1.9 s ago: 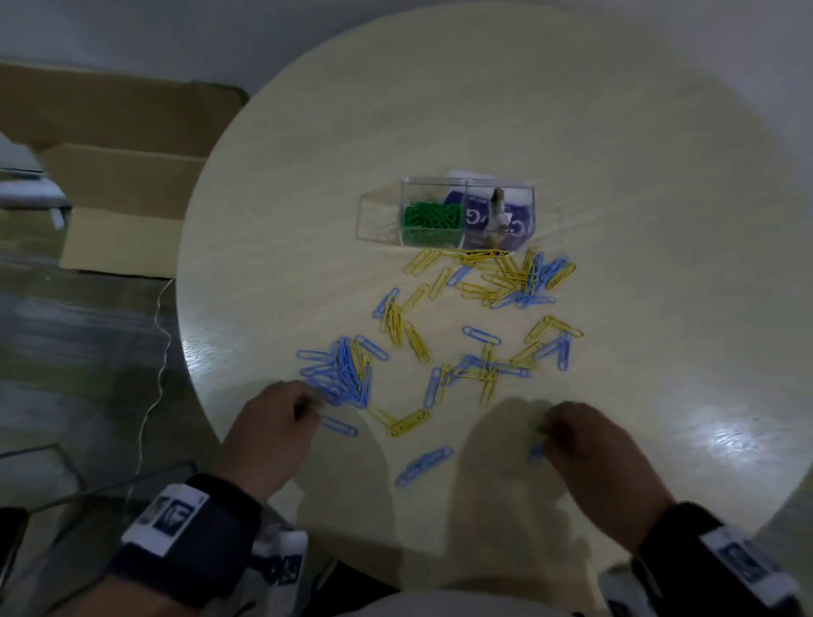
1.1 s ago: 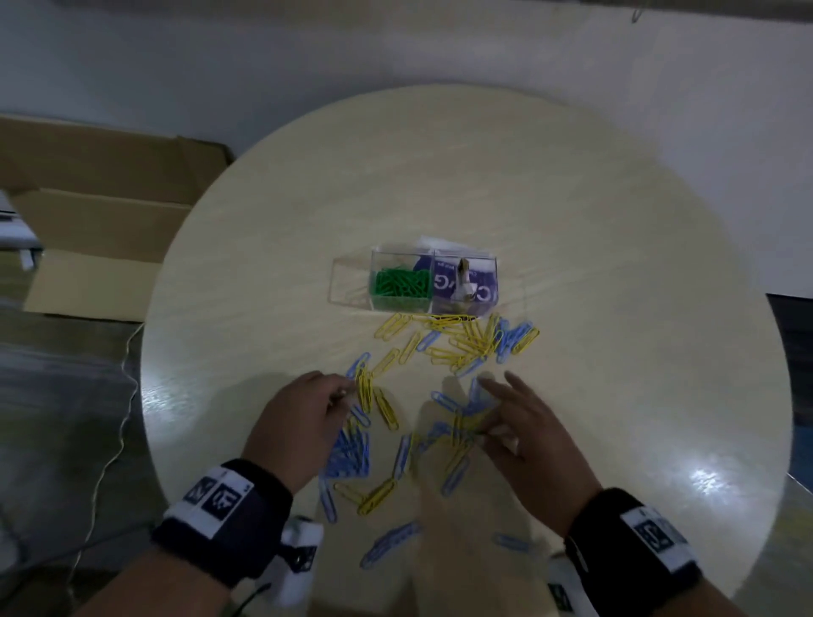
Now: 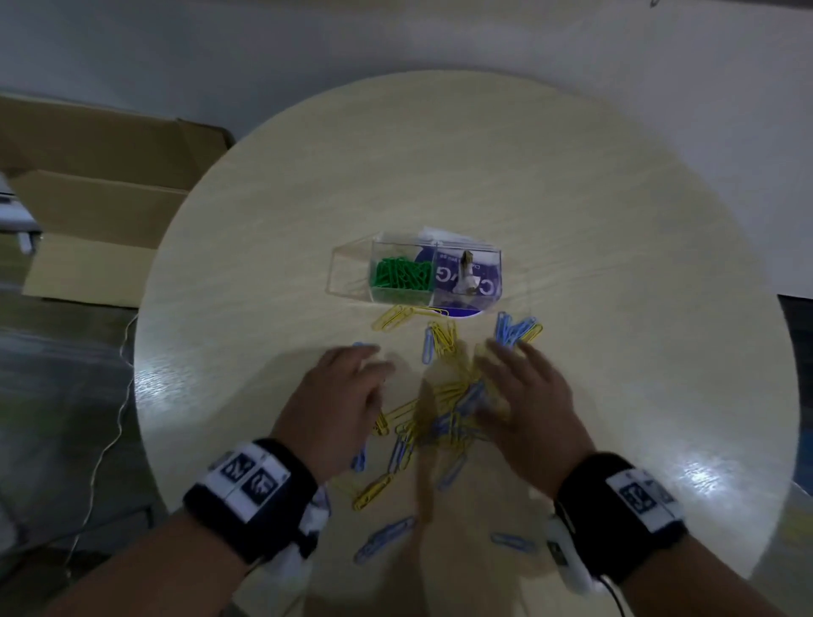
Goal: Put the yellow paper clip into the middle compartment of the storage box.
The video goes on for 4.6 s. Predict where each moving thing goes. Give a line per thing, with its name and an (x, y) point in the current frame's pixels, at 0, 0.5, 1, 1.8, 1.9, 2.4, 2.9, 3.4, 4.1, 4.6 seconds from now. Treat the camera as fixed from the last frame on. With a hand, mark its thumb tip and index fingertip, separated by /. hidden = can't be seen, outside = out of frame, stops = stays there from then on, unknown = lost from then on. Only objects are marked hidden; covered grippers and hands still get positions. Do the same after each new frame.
bunch of yellow paper clips: (393, 318) (384, 344) (394, 365) (436, 266) (442, 251) (445, 279) stops
bunch of yellow paper clips: (443, 337) (443, 337) (461, 335) (494, 297) (499, 286) hidden hidden hidden hidden hidden
bunch of yellow paper clips: hidden hidden hidden hidden hidden hidden (486, 375) (510, 351) (486, 359) (471, 356)
left hand: (377, 390)/(392, 369) (384, 357)/(380, 337) (386, 373)/(381, 373) (437, 279)/(432, 285) (440, 260)/(438, 273) (396, 296)/(402, 298) (393, 340)/(418, 321) (401, 337)/(403, 329) (425, 340)/(420, 329) (408, 340)/(405, 339)
right hand: (472, 408)/(475, 361) (519, 350)/(523, 345) (463, 348)/(465, 331) (493, 310)/(494, 308) (499, 296)/(501, 297) (465, 254)/(465, 259) (516, 381)/(479, 357) (507, 369)/(514, 347) (479, 380)/(492, 362) (479, 370)/(483, 363)

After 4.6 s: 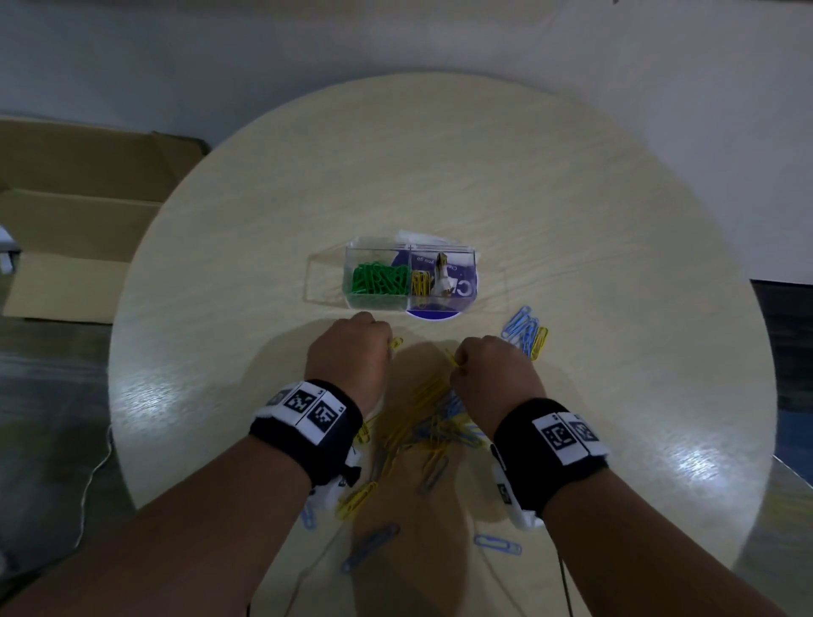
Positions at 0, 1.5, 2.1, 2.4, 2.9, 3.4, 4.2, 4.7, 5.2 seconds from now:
bunch of yellow paper clips: hidden hidden (328, 372) (328, 372) (336, 379) (287, 405) (295, 368) (291, 374) (427, 268)
bunch of yellow paper clips: hidden hidden (418, 390) (421, 400) (423, 396) (393, 394) (408, 395) (424, 394) (466, 274)
left hand: (385, 345)/(383, 344) (350, 424)/(358, 408) (349, 461)/(365, 429) (310, 380)/(315, 383) (327, 378)/(332, 375) (279, 414)/(287, 394) (289, 377)/(286, 367) (287, 382)/(286, 376) (429, 262)/(421, 263)
right hand: (458, 372)/(462, 364) (458, 385)/(449, 371) (413, 539)/(410, 484) (430, 420)/(412, 385) (427, 403)/(422, 395) (401, 402)/(395, 385) (413, 404)/(411, 393) (425, 398)/(421, 391) (470, 285)/(472, 275)

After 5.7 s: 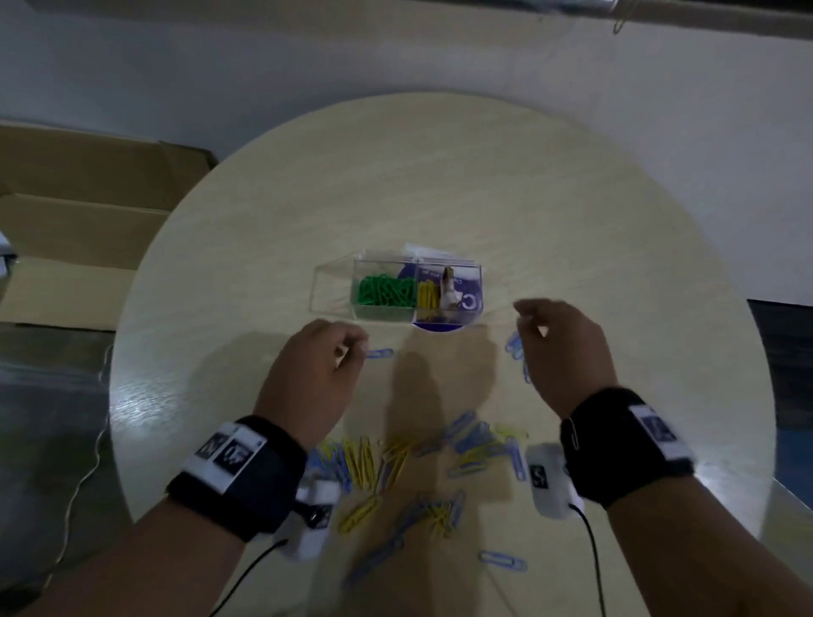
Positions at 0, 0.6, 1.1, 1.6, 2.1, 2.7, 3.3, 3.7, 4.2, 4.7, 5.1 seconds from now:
bunch of yellow paper clips: (361, 463) (361, 463) (366, 472) (353, 426) (355, 422) (344, 428) (413, 275) (429, 291) hidden hidden hidden
bunch of yellow paper clips: hidden (516, 370) (508, 405) (403, 426) (396, 373) (412, 393) (470, 362) (478, 267) hidden hidden hidden
left hand: (361, 343)/(367, 342) (342, 442)/(349, 416) (355, 484)/(372, 466) (331, 471)/(339, 449) (325, 435)/(355, 426) (314, 455)/(317, 444) (417, 283)/(417, 288) (397, 255)/(393, 245) (294, 380)/(301, 371) (269, 546)/(295, 506) (255, 508)/(287, 475)
right hand: (521, 322)/(516, 306) (540, 395)/(527, 368) (511, 421)/(511, 411) (448, 465)/(404, 429) (417, 378)/(405, 374) (419, 399)/(414, 387) (470, 373)/(465, 366) (481, 278)/(475, 265) (467, 297)/(462, 289) (365, 536)/(367, 457) (330, 524)/(323, 484)

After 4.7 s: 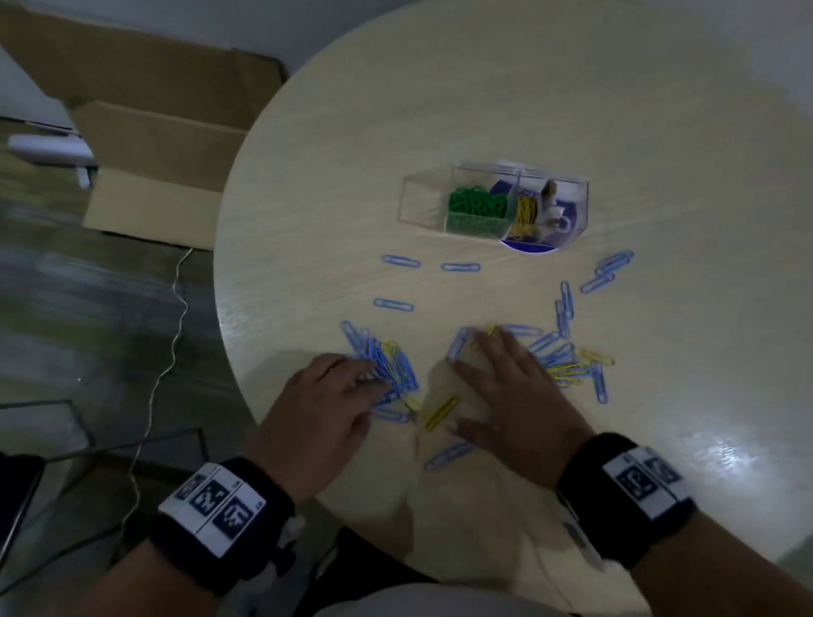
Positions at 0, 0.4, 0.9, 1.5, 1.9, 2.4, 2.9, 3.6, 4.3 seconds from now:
bunch of yellow paper clips: hidden hidden (402, 343) (402, 333) (413, 337) hidden hidden (437, 415) (439, 373)
bunch of yellow paper clips: (540, 401) (540, 401) (540, 401) (540, 401) (540, 401) (540, 401) (540, 401) (524, 371) (553, 349)
left hand: (364, 423)/(385, 395) (350, 390)/(376, 368) (364, 354)/(374, 347) (384, 334)/(386, 331) (402, 346)/(407, 334) (428, 396)/(454, 387) (418, 372)/(430, 360) (417, 425)/(420, 409) (422, 387)/(425, 377)
right hand: (452, 427)/(452, 362) (419, 413)/(410, 380) (438, 386)/(437, 360) (474, 366)/(458, 362) (516, 291)/(521, 298) (553, 393)/(531, 375) (565, 421)/(544, 372) (506, 387)/(524, 383) (541, 365)/(543, 357)

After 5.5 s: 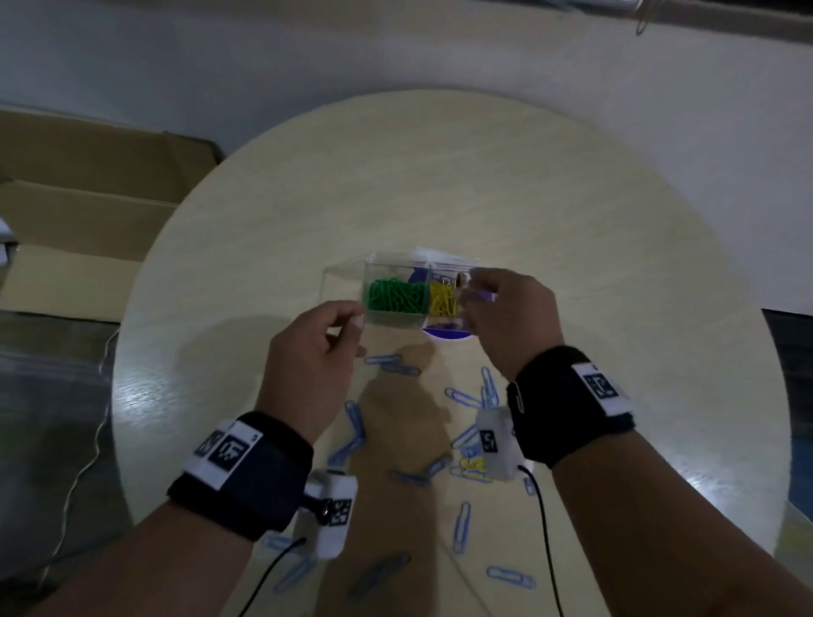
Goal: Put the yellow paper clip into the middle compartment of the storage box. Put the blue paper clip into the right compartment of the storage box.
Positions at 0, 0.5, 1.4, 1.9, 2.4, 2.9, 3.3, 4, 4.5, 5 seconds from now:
bunch of yellow paper clips: hidden hidden (487, 474) (441, 442) (444, 441) (492, 477) (483, 488) (439, 284) hidden hidden
bunch of yellow paper clips: hidden hidden (529, 441) (529, 441) (538, 437) (542, 456) (533, 418) (517, 346) hidden hidden
left hand: (355, 317)/(365, 309) (347, 503)/(358, 452) (458, 518)/(480, 494) (425, 478)/(435, 466) (431, 446)/(427, 441) (479, 483)/(472, 483) (448, 508)/(456, 498) (448, 284)/(438, 273) (293, 432)/(282, 436) (403, 577)/(393, 564)
right hand: (459, 290)/(462, 290) (412, 563)/(424, 471) (543, 519)/(539, 473) (579, 508)/(573, 470) (572, 457)/(563, 432) (541, 472)/(532, 455) (539, 472)/(541, 471) (521, 366)/(530, 354) (487, 354)/(494, 342) (510, 520)/(495, 488)

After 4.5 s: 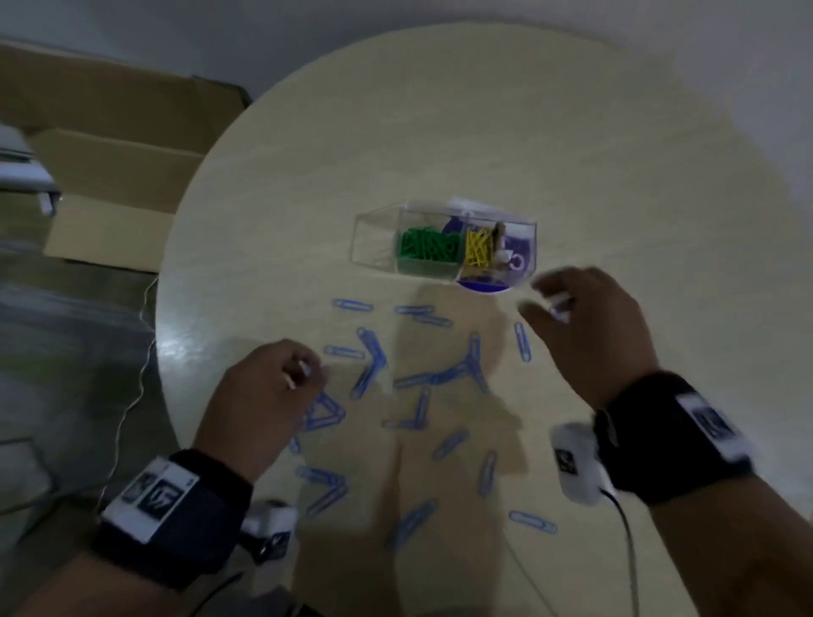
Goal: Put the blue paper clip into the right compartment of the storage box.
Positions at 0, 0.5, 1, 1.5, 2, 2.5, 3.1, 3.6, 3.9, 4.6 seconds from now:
bunch of blue paper clips: hidden hidden hidden hidden (410, 343) (407, 327) (433, 325) (527, 228) (523, 251) (523, 251)
bunch of blue paper clips: hidden hidden hidden hidden (477, 366) (465, 378) (501, 381) (565, 330) (566, 288) (523, 250)
left hand: (327, 373)/(317, 376) (429, 513)/(420, 501) (336, 522)/(319, 520) (290, 435)/(282, 402) (374, 352)/(375, 342) (404, 342)/(401, 329) (421, 342)/(424, 337) (523, 242)/(509, 250) (486, 193)/(502, 198) (425, 258)/(437, 259)
right hand: (525, 306)/(533, 293) (536, 471)/(522, 440) (513, 512)/(504, 502) (588, 335)/(577, 290) (514, 359)/(520, 344) (472, 399)/(469, 373) (496, 393)/(496, 389) (576, 357)/(578, 345) (580, 309)/(581, 306) (553, 222)/(555, 231)

